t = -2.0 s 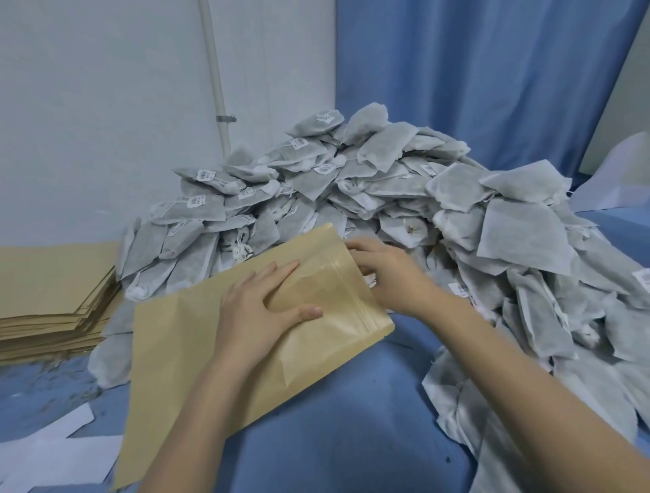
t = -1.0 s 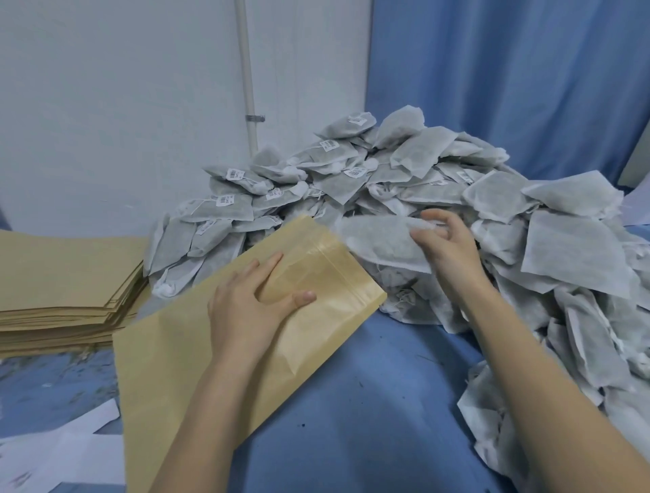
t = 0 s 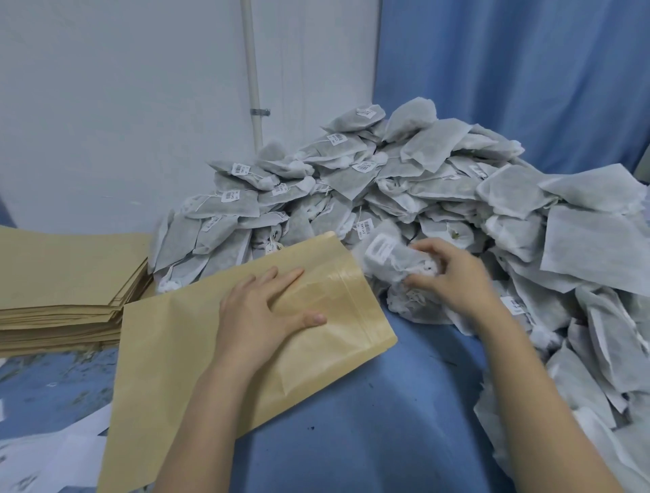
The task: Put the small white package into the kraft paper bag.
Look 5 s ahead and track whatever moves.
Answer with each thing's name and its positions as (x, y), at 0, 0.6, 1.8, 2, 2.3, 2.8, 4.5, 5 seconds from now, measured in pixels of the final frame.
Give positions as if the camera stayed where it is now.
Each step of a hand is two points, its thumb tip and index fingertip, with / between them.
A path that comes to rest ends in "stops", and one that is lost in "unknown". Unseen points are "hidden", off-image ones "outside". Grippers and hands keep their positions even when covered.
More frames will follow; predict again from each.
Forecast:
kraft paper bag with window: (244, 351) (261, 346) (261, 341) (269, 339) (273, 344) (273, 340) outside outside
small white sachet: (394, 257) (398, 278) hidden hidden hidden hidden hidden hidden
small white sachet: hidden hidden (392, 256) (380, 266) hidden hidden hidden hidden
left hand: (330, 318)/(305, 263) (350, 334)/(335, 270) (337, 312)/(315, 252) (343, 315)/(322, 252) (358, 327)/(348, 268) (350, 331)/(339, 269) outside outside
right hand: (402, 282)/(407, 249) (371, 286)/(366, 269) (414, 267)/(418, 249) (390, 279)/(383, 261) (370, 322)/(353, 322) (405, 313)/(421, 286) (75, 352)/(81, 336) outside

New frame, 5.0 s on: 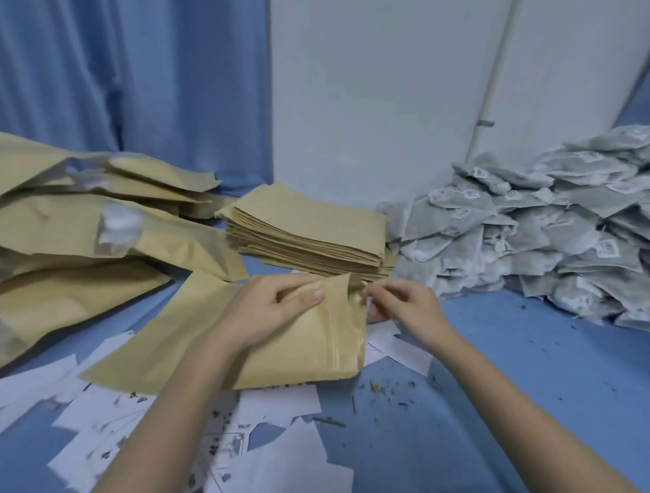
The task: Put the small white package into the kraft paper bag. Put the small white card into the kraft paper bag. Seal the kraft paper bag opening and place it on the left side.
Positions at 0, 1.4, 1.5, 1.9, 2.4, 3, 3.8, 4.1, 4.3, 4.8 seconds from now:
kraft paper bag with window: (244, 333) (374, 218) (401, 205) (482, 206) (557, 244) (550, 297) (537, 278) (538, 268) (542, 272) (538, 274)
left hand: (325, 292)/(332, 272) (462, 271)/(444, 139) (472, 205)/(462, 109) (495, 65)/(498, 98) (505, 81)/(512, 112) (508, 136)/(524, 156) (508, 134)/(500, 151) (499, 136)/(496, 165) (495, 138)/(494, 170) (492, 138)/(496, 160)
right hand: (367, 293)/(360, 304) (384, 207)/(368, 186) (392, 184)/(393, 192) outside/(540, 188) (629, 129)/outside (517, 148)/(508, 120) (504, 152)/(529, 150) (524, 164)/(571, 156) (541, 163)/(620, 140) (584, 161)/(598, 154)

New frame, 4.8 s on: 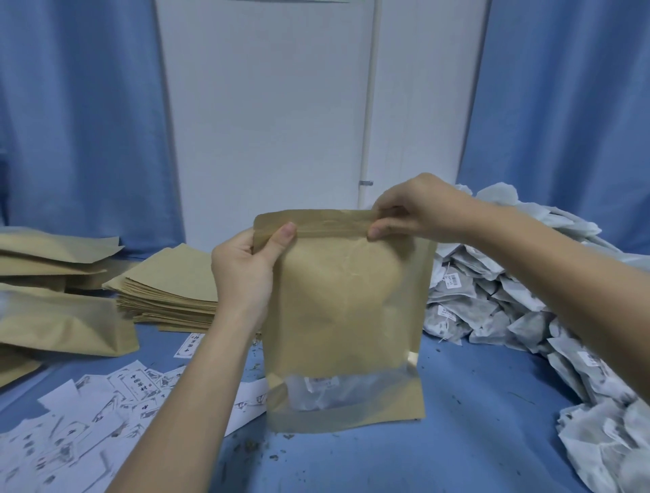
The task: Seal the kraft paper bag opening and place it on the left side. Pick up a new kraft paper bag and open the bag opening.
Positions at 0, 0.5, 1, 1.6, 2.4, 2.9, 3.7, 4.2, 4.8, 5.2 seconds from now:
kraft paper bag with window: (345, 320) (339, 325) (358, 337) (360, 344) (318, 298) outside (38, 263) stops
kraft paper bag with window: (178, 272) (178, 272) (178, 272) (178, 272) (178, 272) (178, 272) (196, 277) (131, 245) (224, 316) (236, 347)
left hand: (291, 222)/(292, 239) (281, 225)/(280, 241) (303, 227)/(300, 248) (312, 232)/(301, 250) (228, 259)/(280, 272) (95, 287)/(113, 281) (193, 292)/(202, 302) (160, 280)/(164, 268) (197, 387)/(210, 312) (310, 289)/(280, 293)
right hand: (364, 232)/(380, 225) (392, 235)/(407, 224) (300, 211)/(346, 233) (387, 189)/(422, 236) (381, 295)/(361, 298) (97, 229)/(97, 254) (213, 313)/(215, 302) (184, 291)/(174, 288) (310, 286)/(316, 289) (313, 312)/(317, 316)

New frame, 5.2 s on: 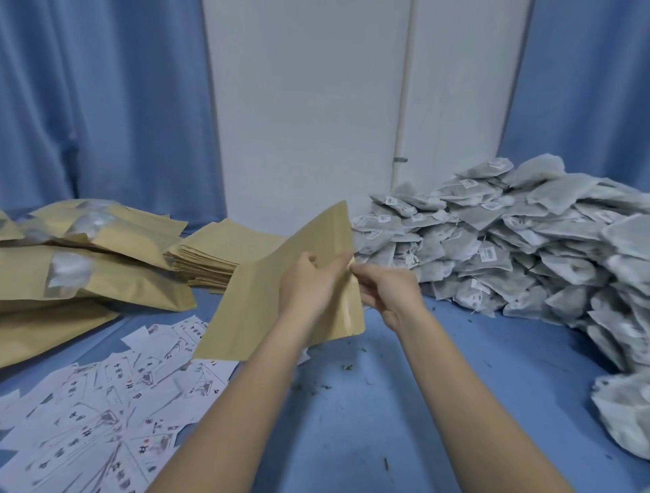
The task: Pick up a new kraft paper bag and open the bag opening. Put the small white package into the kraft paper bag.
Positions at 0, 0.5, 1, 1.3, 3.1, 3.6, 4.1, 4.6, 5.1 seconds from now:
kraft paper bag with window: (284, 295) (295, 301) (305, 296) (315, 305) (437, 285) (437, 289) (476, 305) (496, 305) (488, 301)
small white sachet: (632, 236) (632, 236) (632, 236) (632, 236) (632, 236) (632, 236) (632, 236) outside outside
left hand: (349, 248)/(320, 255) (356, 255)/(344, 276) (347, 273)/(356, 280) (362, 283)/(371, 289) (507, 284)/(490, 270) (480, 330)/(500, 265) (513, 322)/(513, 283) (540, 332)/(552, 273) (534, 328)/(539, 266)
right hand: (350, 272)/(354, 275) (350, 277)/(344, 278) (359, 286)/(354, 275) (377, 281)/(369, 292) (471, 235)/(466, 243) unknown

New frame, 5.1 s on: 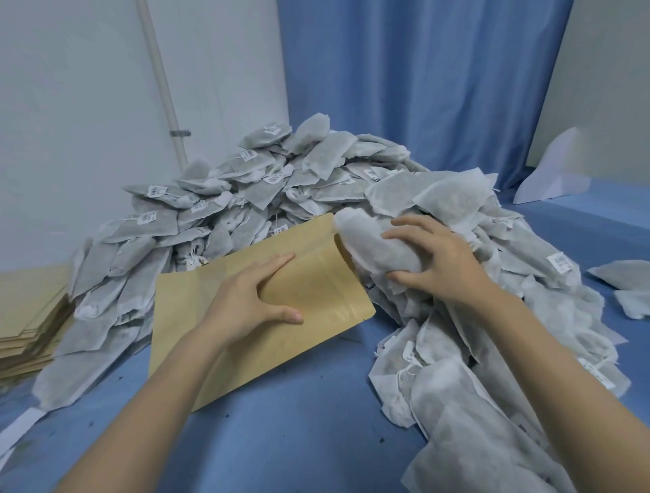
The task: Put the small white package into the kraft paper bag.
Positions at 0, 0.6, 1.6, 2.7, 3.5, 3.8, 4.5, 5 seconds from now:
kraft paper bag with window: (256, 305) (255, 305) (258, 295) (288, 299) (271, 285) (265, 280) (271, 275) (282, 287)
small white sachet: (378, 244) (370, 266) hidden hidden hidden hidden hidden hidden
small white sachet: (396, 192) (396, 192) (389, 219) hidden hidden hidden hidden hidden
small white sachet: hidden hidden hidden (428, 260) (395, 225) (371, 237) hidden hidden
small white sachet: hidden hidden hidden (389, 229) (389, 229) (389, 229) (369, 238) hidden
left hand: (305, 322)/(298, 248) (303, 329)/(296, 253) (311, 310)/(291, 238) (330, 325)/(331, 258) (316, 301)/(301, 235) (309, 295)/(291, 231) (304, 303)/(291, 229) (316, 314)/(316, 245)
right hand: (385, 276)/(380, 235) (372, 283)/(363, 253) (421, 206)/(408, 229) (354, 299)/(345, 302) (434, 209)/(439, 209) (389, 237)/(397, 221) (396, 227)/(404, 218) (348, 299)/(343, 311)

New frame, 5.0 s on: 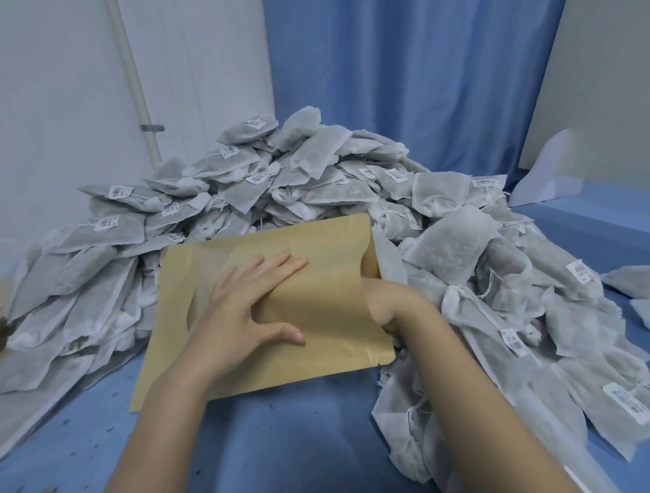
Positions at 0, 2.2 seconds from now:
kraft paper bag with window: (266, 310) (296, 319)
left hand: (309, 342)/(309, 257) (339, 349)/(337, 266)
right hand: (346, 320)/(342, 337) (372, 297)/(369, 306)

